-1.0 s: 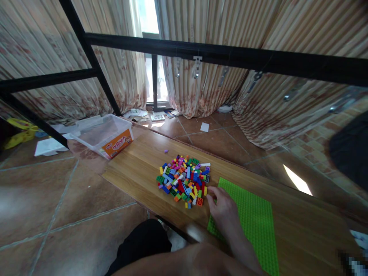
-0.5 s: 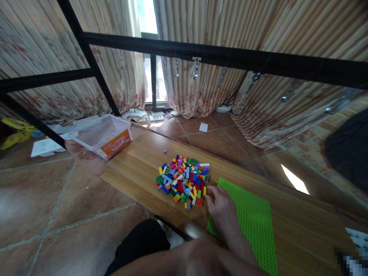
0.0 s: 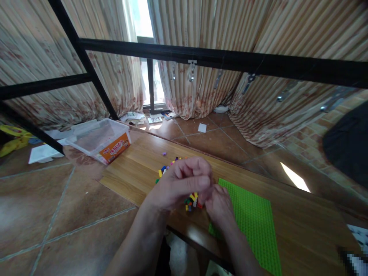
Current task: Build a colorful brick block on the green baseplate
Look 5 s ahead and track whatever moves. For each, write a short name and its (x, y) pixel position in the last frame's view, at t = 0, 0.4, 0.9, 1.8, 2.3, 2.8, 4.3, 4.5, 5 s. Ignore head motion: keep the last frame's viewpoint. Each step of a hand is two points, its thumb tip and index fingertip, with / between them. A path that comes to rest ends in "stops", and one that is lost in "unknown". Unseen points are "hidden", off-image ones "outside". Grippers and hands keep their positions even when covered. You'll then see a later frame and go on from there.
left hand: (215, 182)/(206, 185) (195, 157)/(188, 168) (196, 166)/(195, 170) (184, 150)/(182, 159) (184, 152)/(182, 159) (171, 151)/(170, 153) unknown
right hand: (207, 195)/(204, 189) (207, 196)/(206, 190) (210, 196)/(208, 189) (210, 185)/(207, 177) (207, 184)/(207, 176) (209, 183)/(209, 177) (195, 175)/(194, 168) (198, 175)/(197, 168) (199, 217)/(200, 229)

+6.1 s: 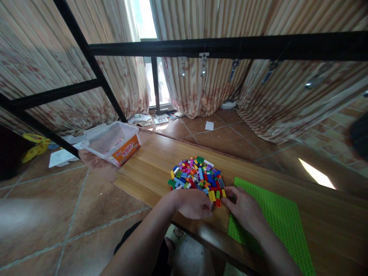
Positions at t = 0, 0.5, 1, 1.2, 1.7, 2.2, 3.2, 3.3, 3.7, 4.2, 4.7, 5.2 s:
dark green brick: (200, 160) (200, 160) (200, 160) (200, 160) (199, 159) (207, 163) (191, 153) (195, 154) (230, 174) (261, 197) (261, 203) (263, 205)
gray brick: (221, 183) (221, 183) (221, 183) (221, 183) (221, 183) (221, 183) (220, 182) (221, 183) (273, 202) (272, 211) (266, 210) (266, 209)
left hand: (209, 215)/(202, 221) (212, 205)/(206, 210) (181, 143)/(182, 150) (178, 142)/(179, 149) (173, 143)/(175, 149) (199, 157)/(200, 161) (193, 152)/(195, 156) (196, 153)/(199, 156) (228, 179)/(233, 176) (249, 195)/(256, 197) (249, 203)/(261, 198) (252, 206)/(263, 200)
right hand: (224, 198)/(223, 192) (226, 194)/(224, 194) (218, 166)/(216, 167) (211, 160)/(210, 161) (204, 162)/(198, 159) (212, 167)/(208, 161) (221, 184)/(221, 185) (223, 184)/(224, 185) (272, 204)/(274, 206) (275, 215)/(273, 215) (272, 213)/(264, 210) (273, 213)/(264, 209)

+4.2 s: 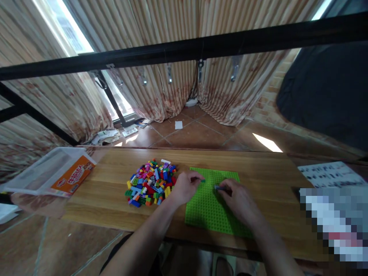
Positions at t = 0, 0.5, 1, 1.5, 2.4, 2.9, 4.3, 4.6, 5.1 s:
dark green brick: (202, 180) (204, 185) (206, 186) (207, 187) (208, 187) (209, 187) (206, 184) stops
left hand: (199, 181)/(205, 181) (202, 188)/(210, 180) (204, 189)/(212, 181) (203, 190)/(211, 180) (207, 189)/(211, 190) (206, 188)/(211, 189) (202, 184)/(205, 185) stops
right hand: (220, 190)/(220, 191) (219, 190)/(214, 189) (219, 189)/(214, 188) (219, 190)/(214, 186) (216, 187)/(212, 188) (218, 188)/(214, 189) (211, 184)/(209, 186) stops

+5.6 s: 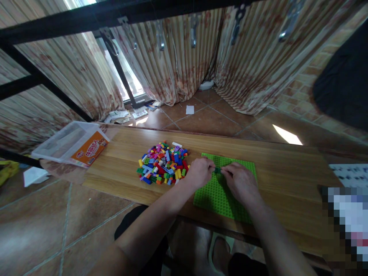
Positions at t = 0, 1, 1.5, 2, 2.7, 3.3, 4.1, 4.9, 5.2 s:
gray brick: hidden (233, 170) (226, 171) (227, 172) stops
left hand: (213, 169)/(215, 173) (210, 167)/(215, 167) (216, 169)/(222, 169) (223, 168)/(224, 169) (222, 168)/(223, 170) (211, 156)/(215, 161) (185, 145)/(191, 149) (142, 128)/(146, 129) (145, 135)/(150, 136)
right hand: (223, 171)/(220, 174) (237, 174)/(233, 170) (229, 174)/(226, 173) (230, 174)/(225, 172) (229, 171)/(227, 173) (254, 163)/(251, 164) (248, 163)/(249, 162) (171, 177)/(173, 170) (177, 169)/(177, 168)

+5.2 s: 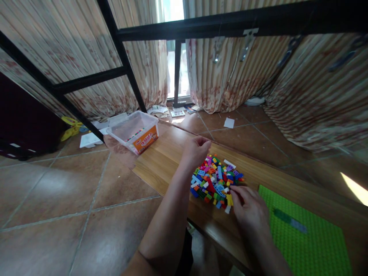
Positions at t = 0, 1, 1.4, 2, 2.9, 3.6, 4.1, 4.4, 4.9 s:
gray brick: hidden hidden hidden (215, 178) (270, 203) (306, 230) (281, 220) (277, 217) (277, 217)
left hand: (210, 143)/(213, 146) (206, 165)/(206, 165) (197, 164)/(199, 162) (194, 163)/(196, 163) (275, 206)/(269, 205) (270, 203)/(268, 212) (271, 209)/(273, 216) (270, 211)/(272, 214) (272, 214)/(274, 206)
right hand: (232, 192)/(228, 188) (241, 189)/(237, 186) (220, 184)/(217, 173) (217, 181)/(216, 173) (276, 202)/(262, 199) (300, 233)/(300, 222) (276, 223)/(278, 213) (288, 226)/(288, 218) (288, 228)/(282, 224)

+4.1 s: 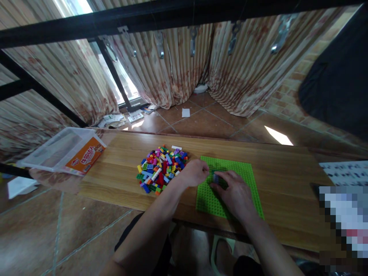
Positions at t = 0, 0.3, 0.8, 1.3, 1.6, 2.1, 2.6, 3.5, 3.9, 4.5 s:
left hand: (207, 174)/(210, 178) (207, 176)/(211, 177) (210, 177)/(213, 170) (211, 177)/(213, 170) (211, 177)/(212, 170) (210, 177)/(212, 170) (211, 177)/(212, 170) (179, 141)/(182, 140) (156, 131)/(159, 134) (154, 136)/(156, 136)
right hand: (213, 182)/(214, 174) (219, 181)/(221, 175) (220, 182)/(219, 181) (218, 181)/(217, 182) (217, 181)/(216, 181) (217, 182)/(213, 179) (223, 190)/(214, 179) (220, 178)/(215, 175) (195, 182)/(192, 179) (189, 173)/(190, 172)

